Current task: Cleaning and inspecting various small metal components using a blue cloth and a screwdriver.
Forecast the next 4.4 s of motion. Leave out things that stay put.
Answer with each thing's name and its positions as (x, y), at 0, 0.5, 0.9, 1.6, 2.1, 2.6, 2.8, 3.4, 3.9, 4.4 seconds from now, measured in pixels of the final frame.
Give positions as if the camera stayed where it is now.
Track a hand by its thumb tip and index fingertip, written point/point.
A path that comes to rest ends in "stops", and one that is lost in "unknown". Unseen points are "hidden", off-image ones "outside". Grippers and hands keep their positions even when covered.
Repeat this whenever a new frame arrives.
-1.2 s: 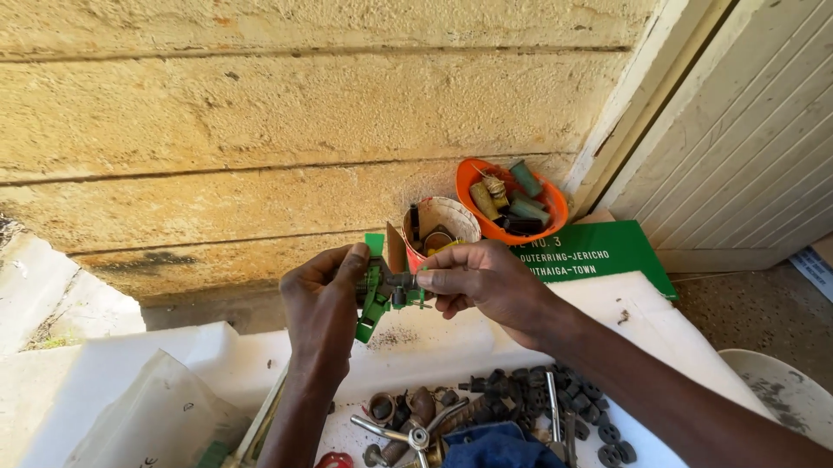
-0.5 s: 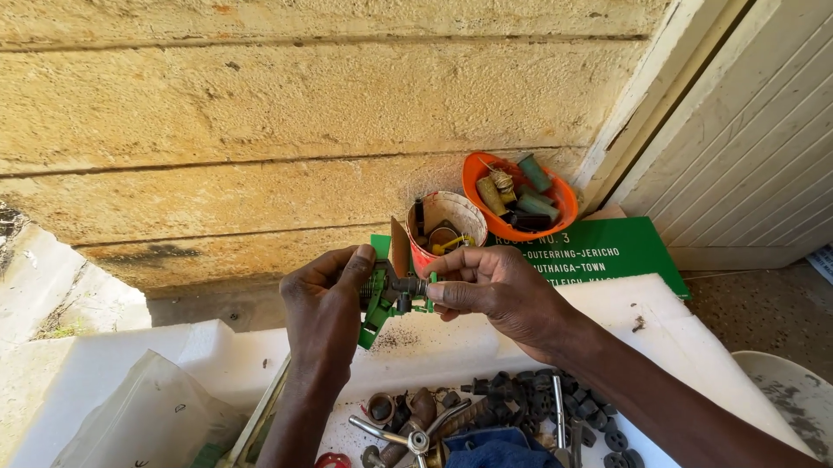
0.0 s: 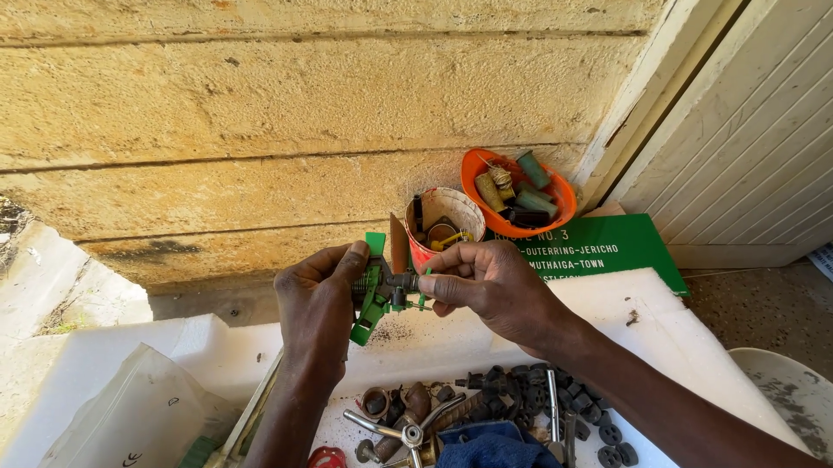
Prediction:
green and black plastic sprinkler head: (384, 285) (390, 281) (389, 284) (393, 283) (401, 278) (389, 256) (391, 259) (395, 268) (401, 254) (468, 215)
left hand: (373, 237)/(384, 242) (375, 230)/(381, 234) (376, 236)/(384, 239) (374, 232)/(380, 235) (383, 253)/(391, 258) (357, 252)/(364, 252) (362, 258)/(365, 258) (350, 241)/(363, 255) (352, 236)/(365, 254) (361, 248)/(382, 262)
right hand: (421, 285)/(420, 275) (431, 274)/(423, 287) (423, 297)/(421, 270) (433, 273)/(425, 284) (455, 234)/(436, 257) (409, 293)/(405, 302) (417, 288)/(411, 304) (438, 254)/(424, 279) (445, 251)/(444, 249) (502, 215)/(502, 209)

